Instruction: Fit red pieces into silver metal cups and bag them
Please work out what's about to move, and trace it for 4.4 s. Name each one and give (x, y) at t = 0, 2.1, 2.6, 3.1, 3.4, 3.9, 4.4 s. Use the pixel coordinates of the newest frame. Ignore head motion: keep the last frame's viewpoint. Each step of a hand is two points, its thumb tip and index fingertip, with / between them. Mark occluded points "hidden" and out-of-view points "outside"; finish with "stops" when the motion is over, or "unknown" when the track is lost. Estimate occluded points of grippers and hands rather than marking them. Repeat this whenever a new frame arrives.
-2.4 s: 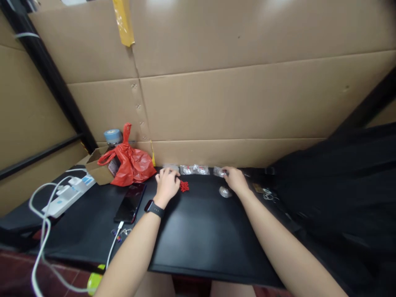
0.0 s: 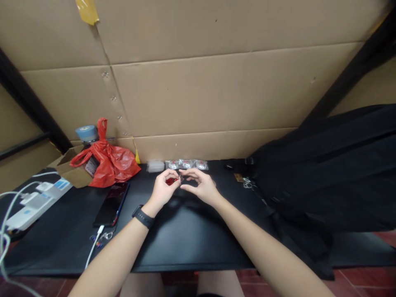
silver metal cup: (182, 177) (186, 196) stops
silver metal cup: hidden (208, 185) (208, 185) (208, 185) (209, 183) (203, 175) (181, 179)
small red piece: (179, 177) (187, 191) (187, 191) (187, 191) (187, 191) (187, 191) hidden
small red piece: hidden hidden (172, 187) (177, 178) (180, 182) (183, 181) (178, 178)
left hand: (181, 181)/(179, 178) (169, 183)/(170, 183) (171, 188)/(171, 190) (176, 180)/(175, 181) (178, 182)/(179, 184) (182, 181)/(182, 183) (179, 179)/(181, 180)

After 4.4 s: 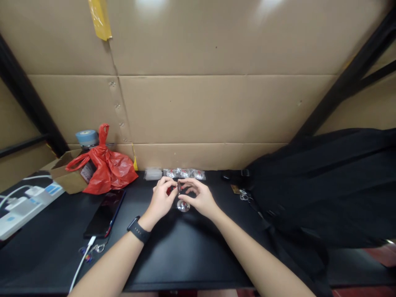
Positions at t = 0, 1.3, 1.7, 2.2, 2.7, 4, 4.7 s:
silver metal cup: (183, 206) (184, 208) (181, 212) (186, 190) (184, 191) (187, 187) (203, 177)
silver metal cup: (179, 188) (195, 204) (195, 204) (188, 190) (186, 191) (189, 187) (206, 178)
small red piece: hidden (182, 206) (179, 207) (182, 190) (181, 190) (183, 187) (190, 189)
small red piece: (176, 187) (199, 199) (197, 199) (190, 190) (189, 190) (193, 188) (208, 177)
clear plastic bag: hidden hidden hidden hidden hidden (153, 174) (190, 199)
left hand: (177, 188)/(179, 189) (186, 207)/(187, 208) (182, 208)/(187, 211) (180, 191)/(181, 191) (181, 191)/(181, 190) (156, 184)/(158, 175) (183, 199)/(187, 194)
right hand: (179, 198)/(180, 183) (199, 199)/(200, 201) (200, 203)/(195, 204) (190, 191)/(190, 193) (186, 190)/(185, 186) (188, 193)/(187, 181) (203, 181)/(202, 171)

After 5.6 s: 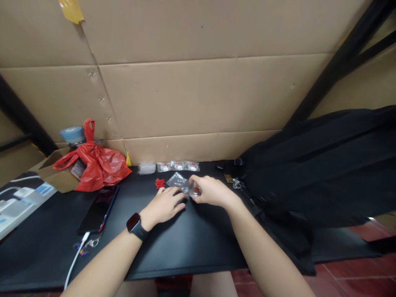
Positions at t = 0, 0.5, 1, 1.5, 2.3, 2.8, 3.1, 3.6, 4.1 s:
silver metal cup: (194, 190) (194, 191) (193, 192) (186, 193) hidden hidden hidden hidden hidden
silver metal cup: (195, 189) (194, 189) (194, 191) (187, 192) (182, 184) (180, 184) (180, 184) (177, 186) (179, 188)
small red piece: (197, 190) (196, 189) (195, 191) hidden hidden (180, 184) (180, 184) hidden hidden
left hand: (185, 206)/(188, 198) (184, 206)/(189, 199) (182, 207)/(189, 200) (181, 210)/(188, 204) (180, 209)/(183, 207) (173, 202)/(181, 193) (172, 199)/(176, 198) (171, 193)/(173, 189) (173, 188)/(170, 194)
right hand: (197, 198)/(191, 186) (195, 195)/(193, 188) (192, 199)/(191, 191) (193, 198)/(187, 194) (183, 188)/(185, 184) (191, 203)/(186, 193) (193, 191)/(186, 192) (184, 188)/(184, 190) (186, 186)/(189, 189)

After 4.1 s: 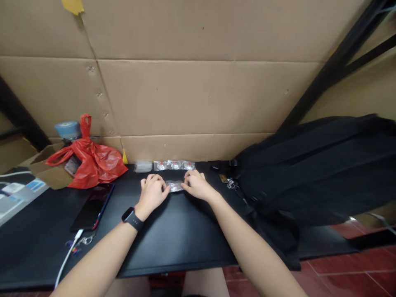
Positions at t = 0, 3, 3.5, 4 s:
silver metal cup: (175, 186) (202, 166) stops
clear plastic bag: (175, 186) (202, 166) stops
right hand: (181, 184)/(185, 188) (192, 187)/(191, 180) (188, 182)/(187, 173) (189, 182)/(187, 175)

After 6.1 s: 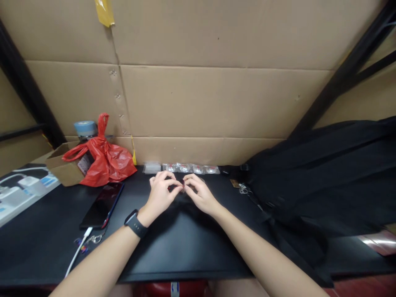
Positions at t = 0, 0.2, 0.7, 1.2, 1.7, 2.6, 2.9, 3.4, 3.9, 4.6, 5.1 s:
silver metal cup: (184, 186) (183, 187) (184, 194) (187, 199) (187, 199) (187, 199) (187, 199) (187, 199) (189, 199) (185, 187) (184, 189)
silver metal cup: hidden hidden hidden (199, 181) (199, 182) (183, 182) (183, 183) (184, 185) (180, 193) (182, 187) (182, 189)
small red piece: (183, 186) (183, 187) (187, 191) (189, 197) (189, 197) hidden hidden hidden hidden (188, 187) (187, 189)
small red piece: hidden hidden hidden (170, 191) (178, 188) (179, 182) (179, 183) (183, 184) (184, 190) (179, 187) (180, 189)
left hand: (182, 187)/(182, 189) (181, 183)/(182, 186) (177, 190)/(180, 183) (169, 191)/(167, 193) (176, 189)/(178, 189) (180, 184)/(181, 184) (179, 185)/(181, 184) (181, 185)/(182, 185) (185, 192)/(186, 191) (179, 186)/(180, 188) (181, 189)/(182, 191)
right hand: (184, 186)/(184, 191) (185, 188)/(184, 191) (189, 188)/(189, 192) (198, 185)/(196, 180) (199, 184)/(198, 175) (184, 191)/(185, 182) (183, 192)/(185, 182) (187, 185)/(185, 189) (188, 186)/(187, 191) (187, 186)/(188, 188) (185, 189)/(182, 183)

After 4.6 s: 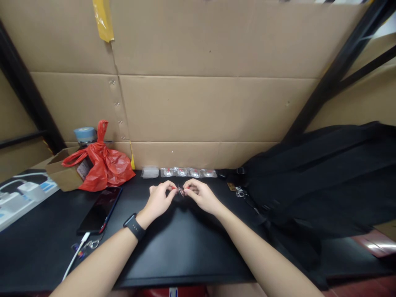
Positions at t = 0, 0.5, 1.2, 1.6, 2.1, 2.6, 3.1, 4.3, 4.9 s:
silver metal cup: (182, 191) (181, 193) (184, 193) (186, 192) (191, 187) (195, 181) (198, 186) (186, 195) (183, 188)
silver metal cup: (179, 191) (179, 193) (183, 193) (185, 192) (190, 187) (194, 181) (197, 187) (186, 197) hidden
small red piece: (185, 191) (184, 193) (187, 193) (190, 192) (195, 188) (199, 183) (201, 187) (188, 195) (184, 188)
small red piece: (176, 191) (177, 193) (179, 194) (181, 192) (187, 186) (192, 180) hidden hidden hidden
clear plastic bag: hidden hidden (150, 172) (151, 172) (153, 167) (190, 198) (186, 194) stops
left hand: (176, 190)/(177, 192) (178, 193)/(179, 195) (152, 184)/(156, 180) (149, 184)/(156, 176) (157, 175)/(158, 163) (183, 209)/(184, 210) (186, 214)/(190, 201) (183, 219)/(192, 209) (175, 205)/(183, 196)
right hand: (184, 190)/(185, 191) (181, 193)/(179, 187) (185, 200)/(179, 193) (187, 198)/(180, 191) (190, 192)/(185, 185) (195, 186)/(190, 179) (197, 193)/(191, 185) (191, 200)/(191, 199) (192, 195)/(187, 195)

